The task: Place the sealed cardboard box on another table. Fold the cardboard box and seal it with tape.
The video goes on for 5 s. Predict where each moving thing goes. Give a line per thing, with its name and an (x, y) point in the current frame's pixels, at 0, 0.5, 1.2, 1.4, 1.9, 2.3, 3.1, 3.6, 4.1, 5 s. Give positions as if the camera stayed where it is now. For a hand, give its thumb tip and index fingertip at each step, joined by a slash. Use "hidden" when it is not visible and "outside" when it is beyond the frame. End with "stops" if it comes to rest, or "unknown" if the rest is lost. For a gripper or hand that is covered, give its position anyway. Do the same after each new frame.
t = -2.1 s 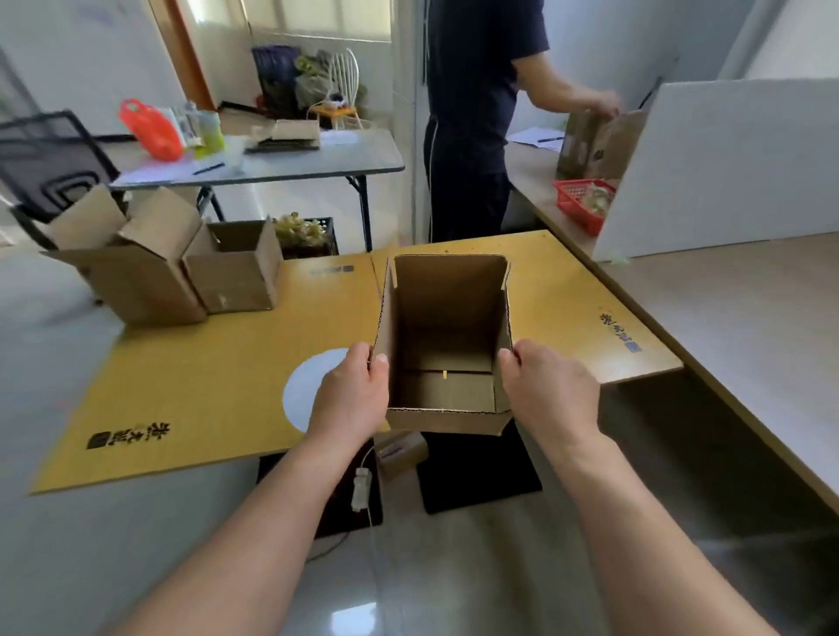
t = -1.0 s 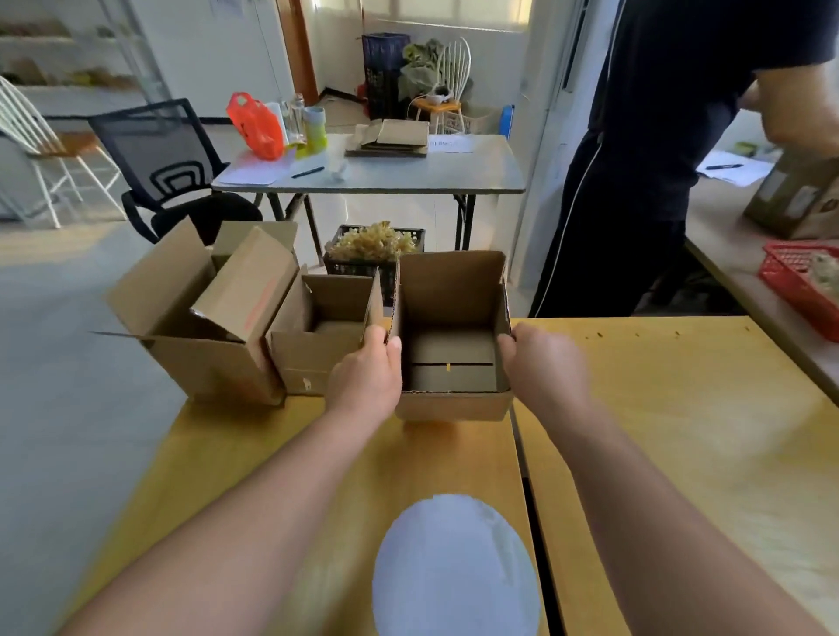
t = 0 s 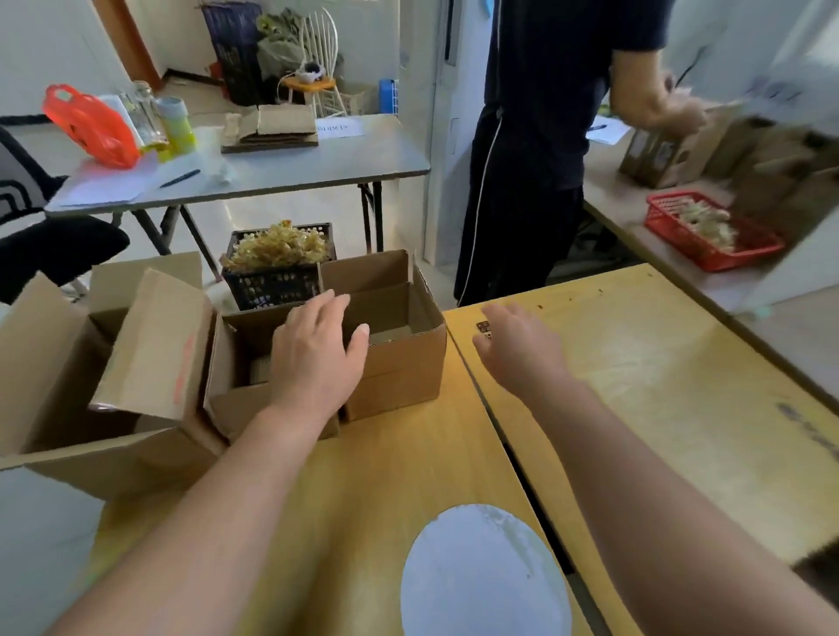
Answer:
left hand: (361, 322)/(342, 293) (600, 498)/(573, 439) outside outside outside outside outside outside outside unknown
right hand: (477, 328)/(484, 311) (685, 552)/(711, 501) outside outside outside outside outside outside unknown

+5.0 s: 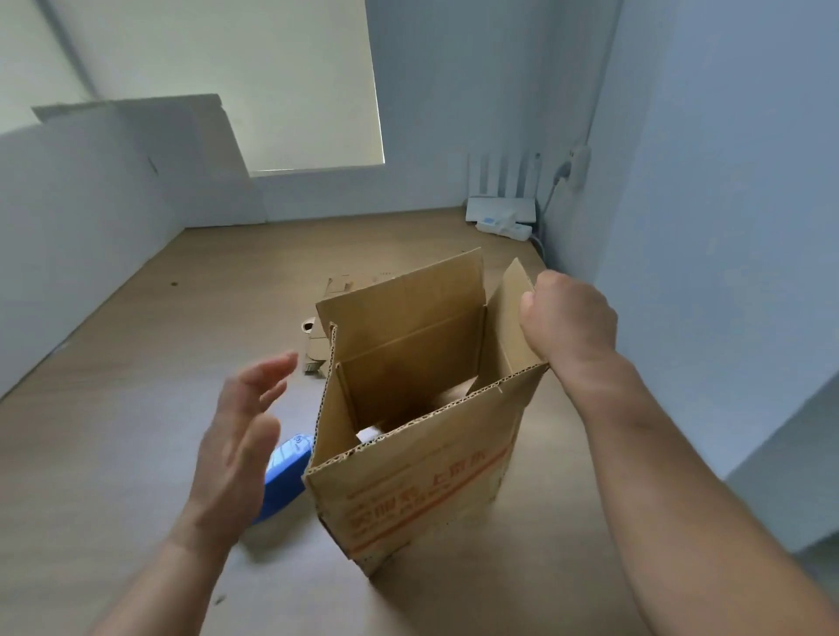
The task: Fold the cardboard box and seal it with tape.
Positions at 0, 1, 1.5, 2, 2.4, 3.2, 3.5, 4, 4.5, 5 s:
cardboard box with red print: (422, 413) (423, 464) (414, 494) (414, 496) (412, 477) (405, 459) (402, 432) (402, 494) (390, 482) (385, 469)
left hand: (268, 410)/(291, 351) (330, 446)/(379, 414) (338, 467)/(339, 452) (332, 441)/(323, 414) (319, 431)/(340, 417) (301, 428)/(331, 412) (313, 391)/(354, 407) (329, 444)/(354, 473) (336, 436)/(318, 403) (347, 475)/(325, 411)
right hand: (541, 289)/(546, 297) (451, 386)/(458, 387) (487, 402)/(515, 363) (468, 450)/(521, 407) (472, 393)/(467, 419) (476, 385)/(466, 399) (476, 374)/(445, 393) (463, 423)/(436, 449) (447, 404)/(439, 423) (436, 449)/(446, 395)

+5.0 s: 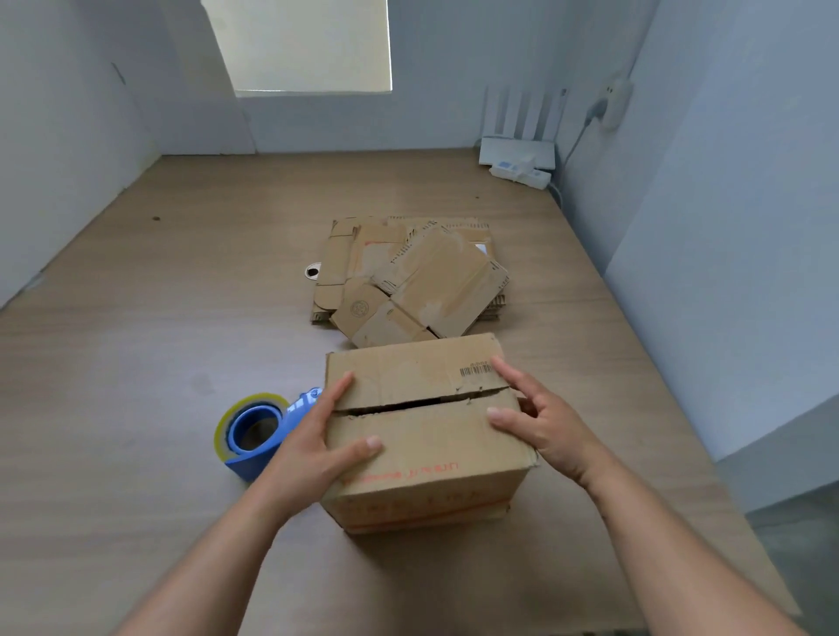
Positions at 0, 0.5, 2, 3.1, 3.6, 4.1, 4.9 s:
cardboard box with red print: (425, 430) (416, 410) (387, 420) (431, 418) stops
blue tape dispenser with yellowish tape roll: (265, 434) (265, 434) (258, 410) (395, 393) (395, 391) (399, 379) (415, 390)
left hand: (388, 437)/(355, 367) (413, 444)/(382, 361) (294, 406)/(267, 417) (409, 410)/(393, 385) (400, 434)/(393, 389) (392, 446)/(396, 381) (386, 477)/(404, 410)
right hand: (478, 410)/(489, 353) (479, 403)/(480, 370) (458, 398)/(467, 343) (488, 375)/(478, 340) (473, 388)/(452, 372) (469, 387)/(452, 354) (451, 383)/(465, 365)

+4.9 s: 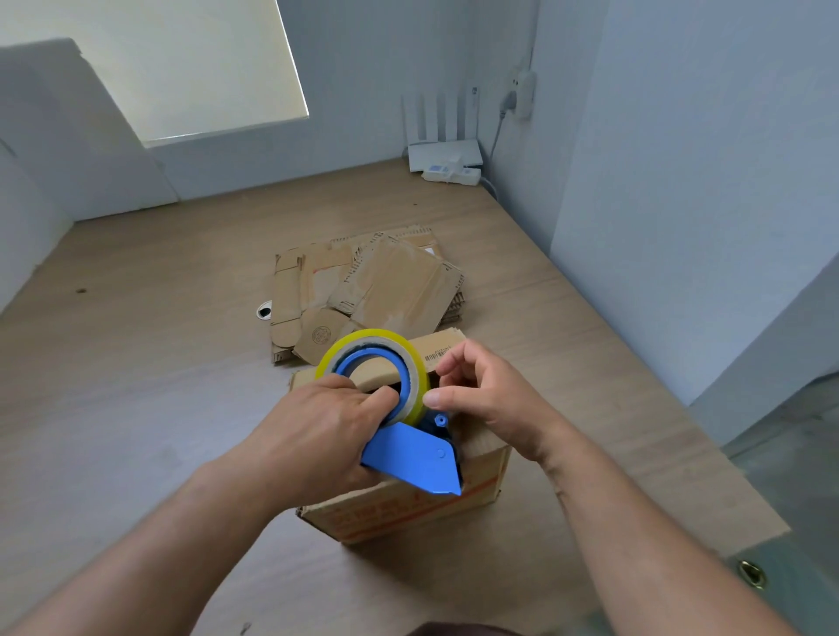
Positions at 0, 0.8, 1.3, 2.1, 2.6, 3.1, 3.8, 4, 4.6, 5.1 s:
cardboard box with red print: (406, 452) (406, 452) (406, 452) (406, 452) (406, 452) (406, 452) (382, 440) (375, 443) (331, 452) (283, 445)
blue tape dispenser with yellowish tape roll: (389, 413) (383, 413) (350, 420) (334, 422) (315, 405) (334, 418) (341, 422) (343, 421) (245, 441) (142, 500)
left hand: (380, 510)/(383, 436) (392, 470)/(395, 401) (370, 418)/(348, 411) (387, 369)/(338, 410) (364, 360)/(319, 404) (386, 369)/(341, 404) (393, 372)/(350, 406) (396, 370)/(350, 405) (292, 403)/(259, 440) (189, 450)/(150, 494)
right hand: (423, 398)/(434, 376) (438, 413)/(426, 401) (444, 371)/(449, 381) (481, 356)/(491, 375) (468, 350)/(473, 369) (472, 363)/(478, 380) (457, 361)/(473, 395) (434, 373)/(461, 397) (443, 371)/(473, 398) (437, 370)/(461, 403)

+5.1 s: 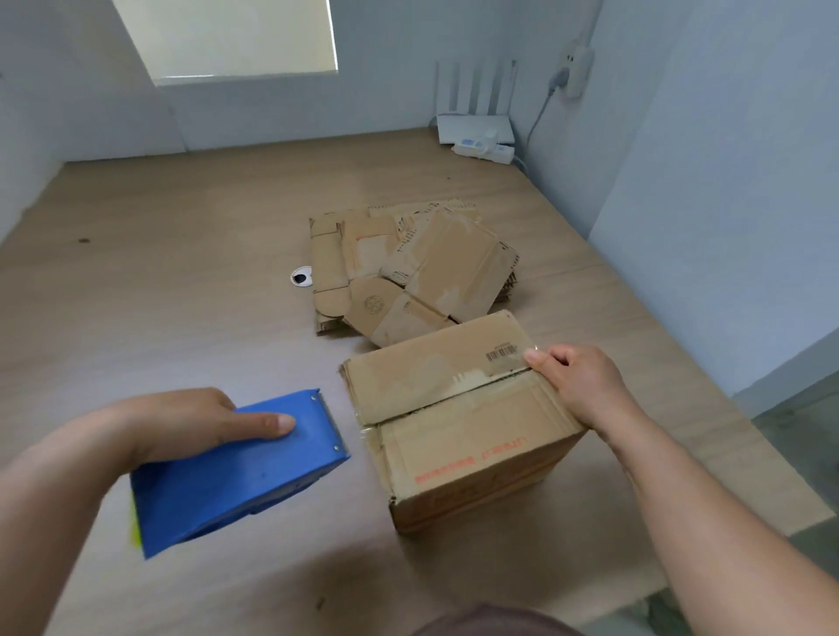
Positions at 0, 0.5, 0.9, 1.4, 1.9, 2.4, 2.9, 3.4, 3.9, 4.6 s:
cardboard box with red print: (456, 417) (455, 421) (460, 419) (473, 417) (508, 434) (510, 470) (506, 444) (534, 446) (492, 428) (450, 417)
blue tape dispenser with yellowish tape roll: (236, 469) (257, 442) (262, 446) (263, 459) stops
left hand: (313, 419)/(247, 463) (295, 410)/(260, 414) (296, 422)/(271, 427) (359, 389)/(368, 389) (406, 417)/(342, 388) (505, 599)/(408, 440) (509, 494)/(399, 445) (532, 505)/(485, 427) (495, 480)/(481, 460) (461, 462)/(362, 387)
right hand: (526, 349)/(553, 383) (523, 346)/(537, 380) (524, 347)/(542, 384) (523, 344)/(548, 383) (522, 341)/(553, 368) (457, 356)/(470, 355) (478, 437)/(445, 395) (517, 490)/(492, 475) (502, 473)/(494, 459) (443, 447)/(428, 383)

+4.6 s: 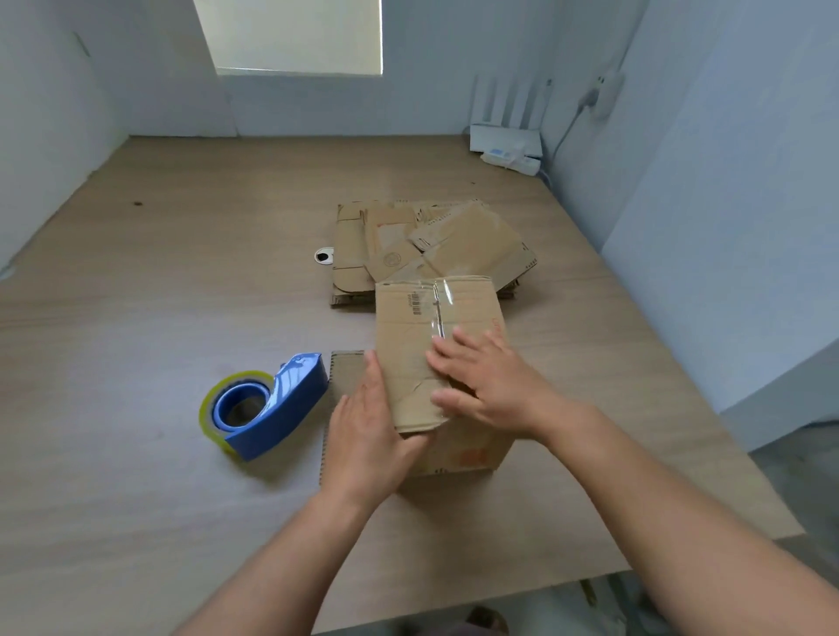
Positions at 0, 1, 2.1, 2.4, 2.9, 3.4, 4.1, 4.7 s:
cardboard box with red print: (435, 374) (444, 384) (461, 385) (461, 385) (461, 385) (469, 365) stops
blue tape dispenser with yellowish tape roll: (265, 405) (289, 387) (331, 428) (290, 469) (326, 458) (390, 471) (360, 472) (273, 437)
left hand: (441, 417)/(362, 341) (318, 390)/(296, 396) (370, 452)/(330, 435) (348, 453)/(300, 473) (381, 430)/(328, 458) (431, 434)/(392, 465) (406, 420)/(351, 455) (312, 432)/(280, 423)
right hand: (426, 398)/(422, 349) (469, 442)/(447, 382) (548, 354)/(554, 378) (562, 389)/(562, 417) (546, 405)/(547, 426) (490, 391)/(510, 344) (469, 400)/(496, 353) (449, 391)/(485, 349)

